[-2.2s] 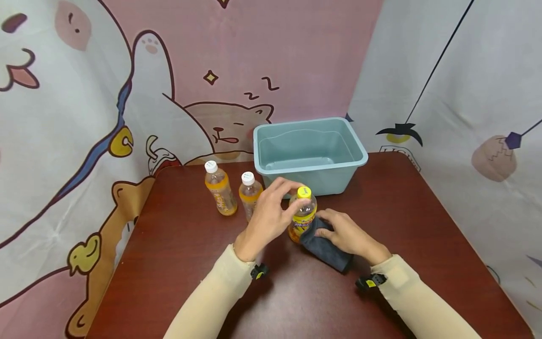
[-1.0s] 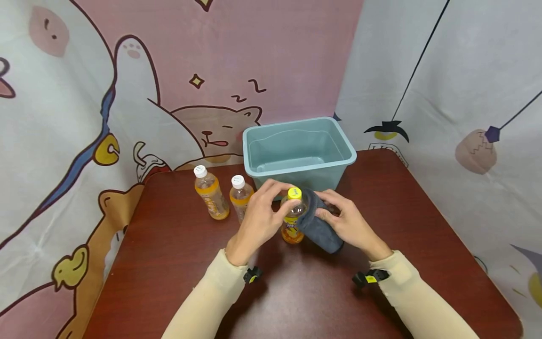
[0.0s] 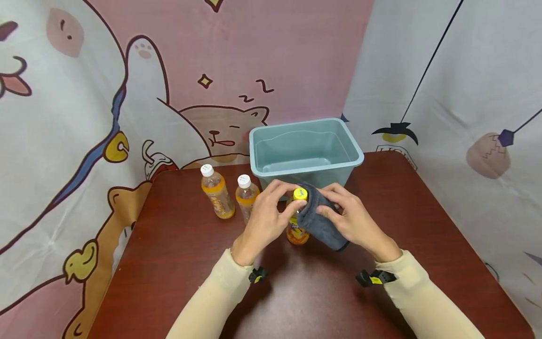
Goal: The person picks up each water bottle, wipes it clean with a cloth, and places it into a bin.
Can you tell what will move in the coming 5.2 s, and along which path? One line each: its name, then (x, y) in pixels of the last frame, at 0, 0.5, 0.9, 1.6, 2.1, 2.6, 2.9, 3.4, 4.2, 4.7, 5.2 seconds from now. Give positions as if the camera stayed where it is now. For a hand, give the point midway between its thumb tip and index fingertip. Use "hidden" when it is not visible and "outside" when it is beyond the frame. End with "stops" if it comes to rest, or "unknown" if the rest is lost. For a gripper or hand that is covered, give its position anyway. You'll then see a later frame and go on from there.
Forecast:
dark gray cloth: (322, 219) (324, 230) (325, 244) (326, 247) (326, 247) (326, 247) (331, 243) (338, 238) (333, 224) (325, 221) (318, 218)
right hand: (320, 203) (320, 212) (316, 226) (317, 228) (317, 228) (318, 227) (324, 225) (334, 220) (336, 206) (328, 201) (320, 201)

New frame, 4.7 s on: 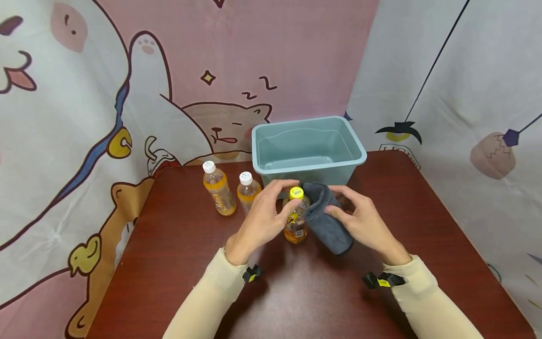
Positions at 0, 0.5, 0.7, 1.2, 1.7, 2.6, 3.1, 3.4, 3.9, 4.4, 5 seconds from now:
dark gray cloth: (327, 219) (320, 216) (316, 214) (311, 213) (316, 216) (323, 240) (322, 241) (323, 239) (322, 227) (320, 213) (322, 216)
right hand: (330, 200) (322, 199) (318, 197) (311, 201) (314, 203) (311, 227) (311, 230) (311, 225) (315, 212) (316, 196) (316, 201)

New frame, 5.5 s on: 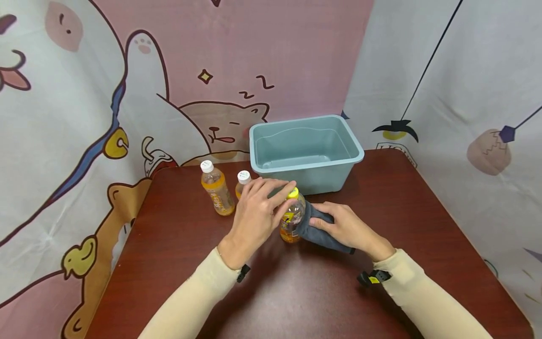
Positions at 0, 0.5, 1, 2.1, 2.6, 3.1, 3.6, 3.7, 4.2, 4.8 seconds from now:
dark gray cloth: (324, 230) (321, 238) (320, 233) (318, 214) (317, 213) (318, 216) (321, 231) (320, 233) (320, 238) (326, 235)
right hand: (313, 215) (310, 223) (310, 217) (313, 197) (311, 197) (313, 201) (312, 216) (310, 220) (310, 226) (315, 223)

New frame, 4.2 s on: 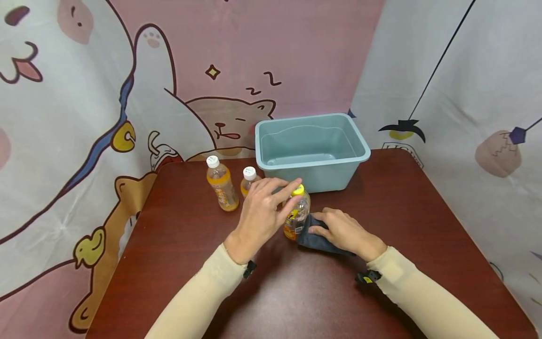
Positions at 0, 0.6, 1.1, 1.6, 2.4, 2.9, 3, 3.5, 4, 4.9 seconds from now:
dark gray cloth: (324, 236) (330, 233) (334, 224) (333, 216) (319, 210) (319, 211) (319, 212) (321, 219) (320, 236) (321, 234)
right hand: (314, 225) (319, 221) (326, 212) (329, 201) (315, 194) (313, 197) (313, 198) (313, 207) (309, 227) (308, 223)

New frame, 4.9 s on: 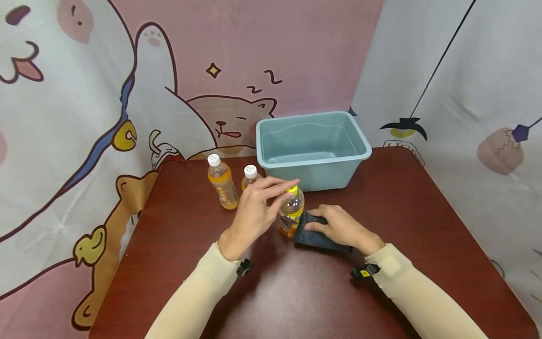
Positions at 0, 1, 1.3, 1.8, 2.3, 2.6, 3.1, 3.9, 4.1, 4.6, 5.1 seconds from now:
dark gray cloth: (322, 233) (317, 209) (318, 211) (320, 225) (320, 235) (320, 235) (320, 233) (321, 219) (320, 216) (317, 208) (317, 209)
right hand: (309, 221) (311, 194) (311, 196) (310, 213) (311, 223) (309, 223) (307, 219) (312, 205) (312, 201) (309, 190) (309, 193)

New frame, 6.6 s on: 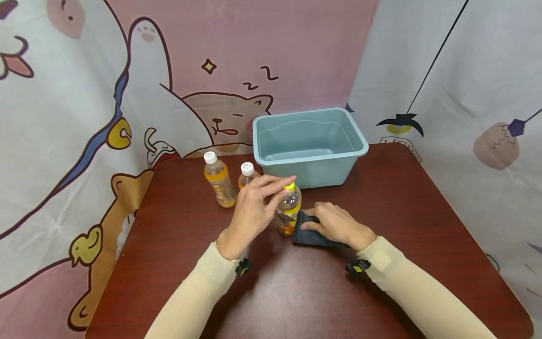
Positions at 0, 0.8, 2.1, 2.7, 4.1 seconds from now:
yellow-capped drink bottle: (288, 211) (289, 211) (288, 209) (295, 201) (284, 122)
dark gray cloth: (318, 232) (322, 231) (334, 220) (341, 216) (343, 217)
left hand: (299, 186) (299, 186) (297, 202) (303, 199) (288, 98)
right hand: (305, 223) (310, 220) (327, 211) (336, 208) (338, 209)

